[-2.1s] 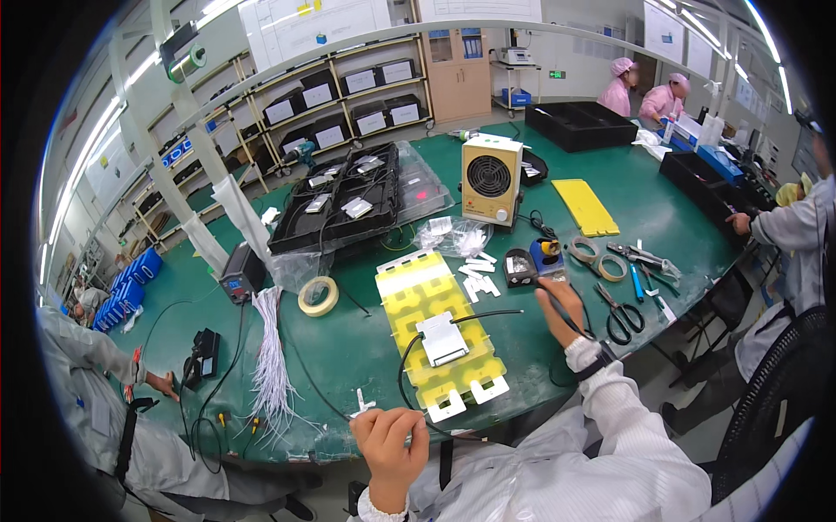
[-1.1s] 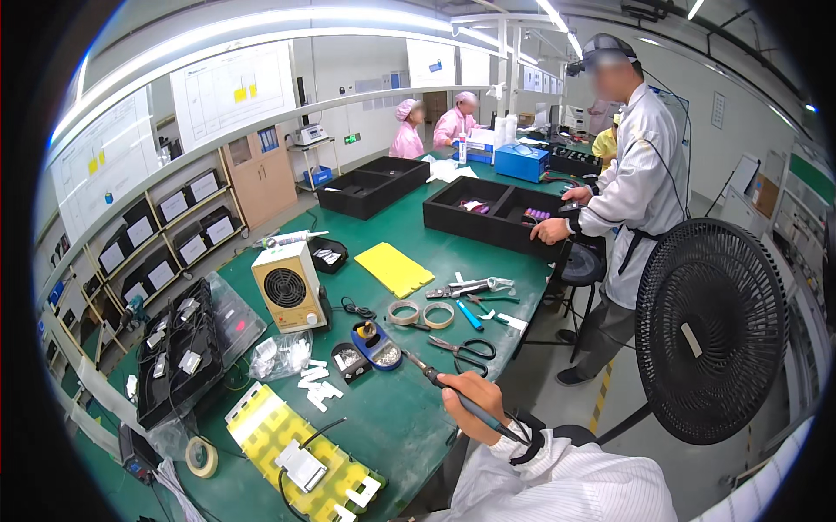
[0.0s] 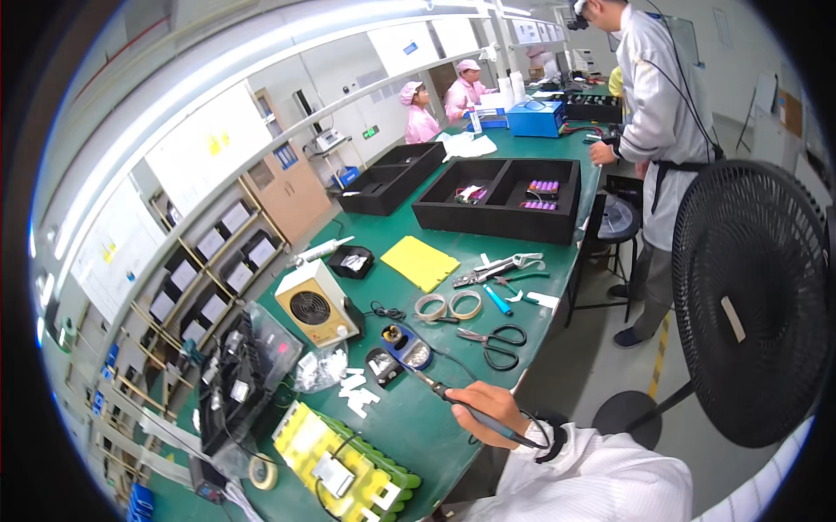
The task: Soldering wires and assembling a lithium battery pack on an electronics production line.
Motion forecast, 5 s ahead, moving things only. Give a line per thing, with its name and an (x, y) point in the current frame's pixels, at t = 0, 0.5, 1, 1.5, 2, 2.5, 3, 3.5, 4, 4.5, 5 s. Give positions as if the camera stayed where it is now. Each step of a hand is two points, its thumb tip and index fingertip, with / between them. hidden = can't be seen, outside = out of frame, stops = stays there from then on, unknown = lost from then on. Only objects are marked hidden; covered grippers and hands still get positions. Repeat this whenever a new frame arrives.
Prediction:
soldering iron with dark handle: (468, 406) (478, 410) (470, 409) (450, 424) (443, 437) (457, 430) (466, 436) (455, 482) (444, 502) stops
left hand: outside outside outside outside outside outside outside outside outside outside/(375, 520) (384, 515)/(376, 512)
right hand: (456, 407)/(451, 393) (464, 410)/(460, 395) (457, 409)/(451, 394) (436, 426)/(427, 413) (431, 438)/(421, 425) (442, 436)/(443, 419) (438, 431)/(443, 419) (442, 479)/(438, 471) (431, 502)/(425, 495) stops

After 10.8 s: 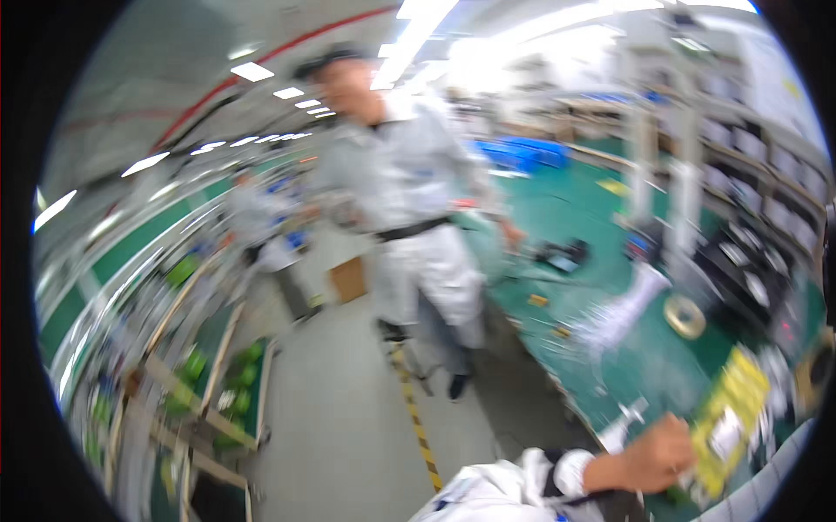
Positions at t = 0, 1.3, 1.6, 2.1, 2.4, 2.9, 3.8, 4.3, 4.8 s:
strand of solder wire: hidden (688, 354) (688, 355) (691, 353) (694, 351) (695, 349) (701, 354) (703, 359) (665, 351)
left hand: (680, 471)/(686, 463) (675, 475)/(680, 471) (678, 475)/(682, 472) (679, 478)/(684, 474) (683, 477)/(687, 474) (677, 472)/(685, 468) (687, 481)/(694, 476) (693, 484)/(698, 479) (674, 459)/(684, 456)

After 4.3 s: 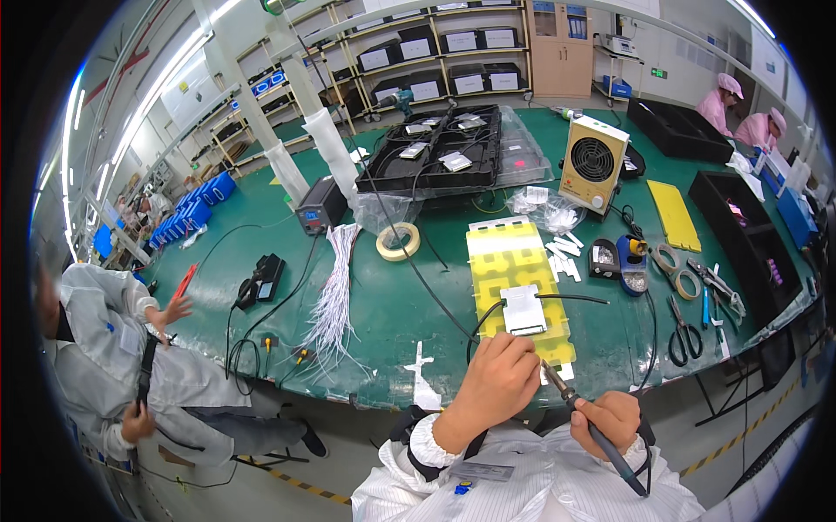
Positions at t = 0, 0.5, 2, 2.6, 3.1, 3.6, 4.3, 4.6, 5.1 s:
soldering iron with dark handle: (589, 424) (589, 425) (591, 422) (572, 428) stops
strand of solder wire: (422, 279) (371, 312) (355, 299) (380, 292) (388, 282) (407, 277) (394, 287) (400, 286) (377, 300)
left hand: (536, 368)/(534, 363) (487, 376)/(492, 368) (477, 365)/(479, 359) (493, 381)/(491, 378) (501, 378)/(502, 373) (511, 373)/(510, 367) (499, 377)/(501, 372) (508, 373)/(507, 367) (497, 374)/(501, 366)
right hand: (574, 413)/(578, 405) (577, 411)/(580, 406) (579, 411)/(582, 404) (557, 416)/(558, 409) stops

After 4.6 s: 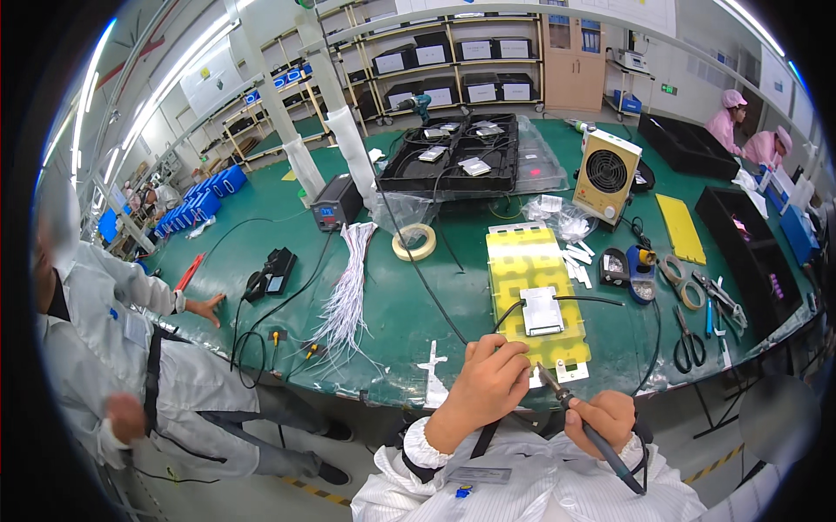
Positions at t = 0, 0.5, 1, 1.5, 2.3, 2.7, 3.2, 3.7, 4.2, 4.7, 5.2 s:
soldering iron with dark handle: (584, 424) (583, 426) (588, 423) (589, 423) (591, 423) (585, 425) (584, 424) (622, 383) (651, 302) (679, 280) (659, 272)
strand of solder wire: (425, 282) (401, 295) (415, 288) (424, 285) (387, 296) (426, 282) (425, 278) (378, 295) stops
left hand: (524, 372)/(524, 365) (514, 372)/(519, 364) (514, 371)/(514, 363) (526, 373)/(524, 368) (497, 369)/(503, 363) (520, 374)/(522, 368) (517, 368)/(520, 362) (417, 354)/(419, 349) (418, 355)/(418, 349) (414, 352)/(414, 347) (413, 336)/(412, 334)

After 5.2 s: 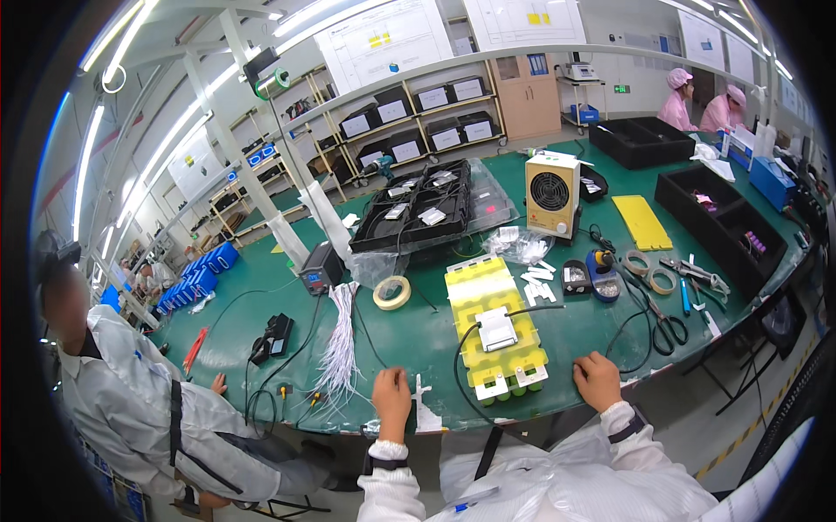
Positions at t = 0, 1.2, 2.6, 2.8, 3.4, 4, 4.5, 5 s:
left hand: (402, 374)/(401, 372) (415, 395)/(419, 394) (313, 414)/(321, 425) (317, 389)/(327, 388) (284, 375)/(284, 371) (302, 408)/(308, 409) (354, 381)/(362, 384) (404, 328)/(412, 330)
right hand: (579, 368)/(580, 363) (587, 356)/(588, 356) (523, 339)/(525, 328) (332, 364)/(342, 359) (285, 361)/(302, 371) (366, 409)/(395, 416) (546, 455)/(555, 466) (557, 418)/(558, 413)

